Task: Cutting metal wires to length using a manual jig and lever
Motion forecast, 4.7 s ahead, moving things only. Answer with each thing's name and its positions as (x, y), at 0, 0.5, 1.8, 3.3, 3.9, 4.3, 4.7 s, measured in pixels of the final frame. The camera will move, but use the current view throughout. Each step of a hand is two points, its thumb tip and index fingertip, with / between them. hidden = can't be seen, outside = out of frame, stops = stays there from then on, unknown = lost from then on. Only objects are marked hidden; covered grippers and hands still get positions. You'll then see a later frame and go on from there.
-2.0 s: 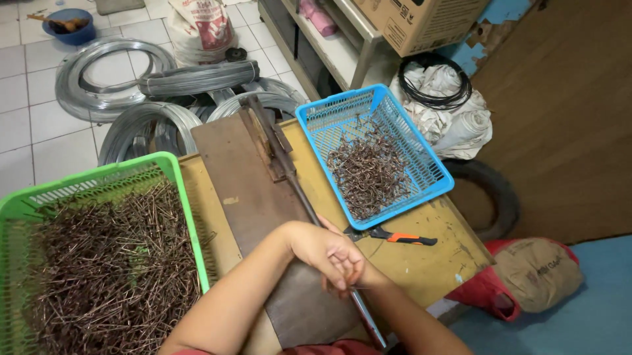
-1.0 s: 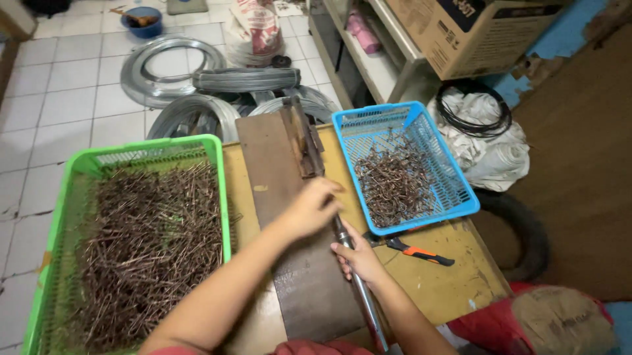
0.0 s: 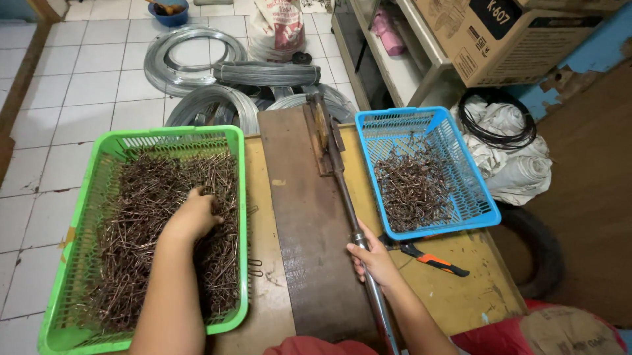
long metal jig lever: (354, 225) (356, 225) (357, 224) (366, 211) (364, 204) (361, 210) (359, 217)
small bunch of copper wire pieces: hidden (209, 206) (227, 169) (304, 151) (311, 145) (313, 144) (317, 143)
left hand: (219, 223)/(214, 210) (211, 210)/(209, 208) (224, 174)/(228, 166) (299, 160)/(302, 154) (307, 153)/(307, 148) (313, 146)/(311, 137) (318, 146)/(316, 135)
right hand: (348, 247)/(356, 219) (350, 247)/(358, 219) (351, 245)/(357, 218) (361, 229)/(367, 203) (359, 223)/(362, 196) (357, 231)/(361, 203) (355, 236)/(362, 209)

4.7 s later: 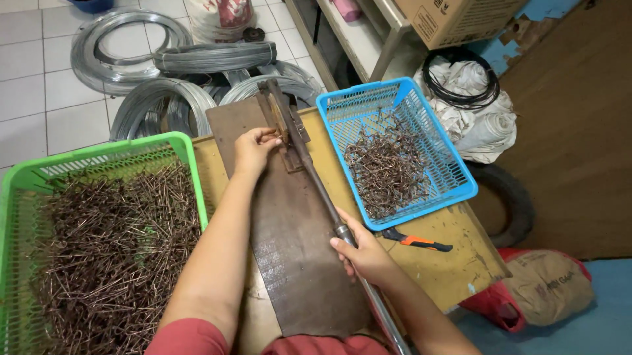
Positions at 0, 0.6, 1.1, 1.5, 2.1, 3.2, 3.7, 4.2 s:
left hand: (281, 140)/(277, 129) (283, 139)/(280, 131) (284, 140)/(283, 132) (380, 197)/(377, 155) (379, 198)/(376, 166) (378, 205)/(375, 167) (381, 207)/(374, 169) (270, 152)/(241, 129)
right hand: (333, 241)/(338, 208) (332, 243)/(337, 209) (333, 244)/(338, 210) (329, 243)/(339, 219) (320, 245)/(330, 234) (337, 246)/(340, 237) (337, 248)/(340, 237) (334, 250)/(329, 210)

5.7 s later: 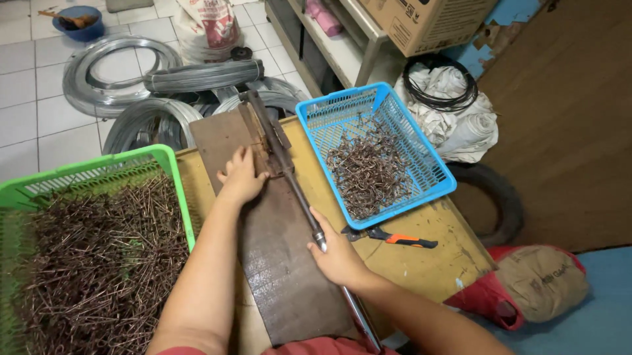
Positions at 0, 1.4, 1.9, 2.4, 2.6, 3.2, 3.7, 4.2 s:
long metal jig lever: (314, 225) (314, 225) (317, 223) (317, 202) (316, 205) (319, 221) (317, 223) (309, 215)
small bunch of copper wire pieces: (259, 144) (258, 145) (257, 149) (256, 152) (257, 156) (240, 152) (231, 161) hidden
left hand: (268, 175)/(250, 148) (252, 156)/(256, 141) (253, 151)/(255, 144) (251, 155)/(254, 154) (255, 159)/(255, 159) (226, 141)/(238, 145) (223, 149)/(226, 154) (361, 218)/(361, 195)
right hand: (310, 245)/(311, 206) (308, 246)/(310, 207) (314, 249)/(321, 205) (323, 223)/(323, 184) (319, 225)/(318, 191) (313, 242)/(316, 207) (311, 243)/(315, 211) (313, 247)/(315, 256)

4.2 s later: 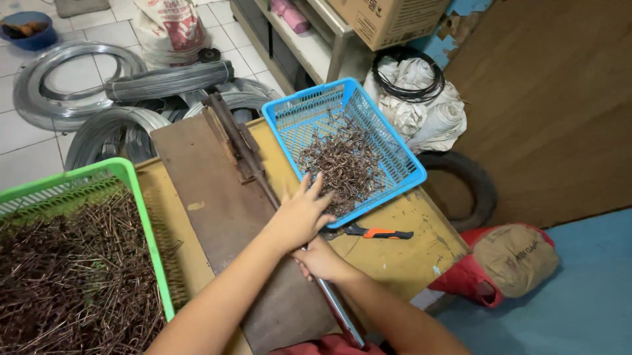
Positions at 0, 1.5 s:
left hand: (335, 218)/(334, 195) (138, 242)/(121, 237)
right hand: (291, 252)/(293, 260) (286, 251)/(289, 216)

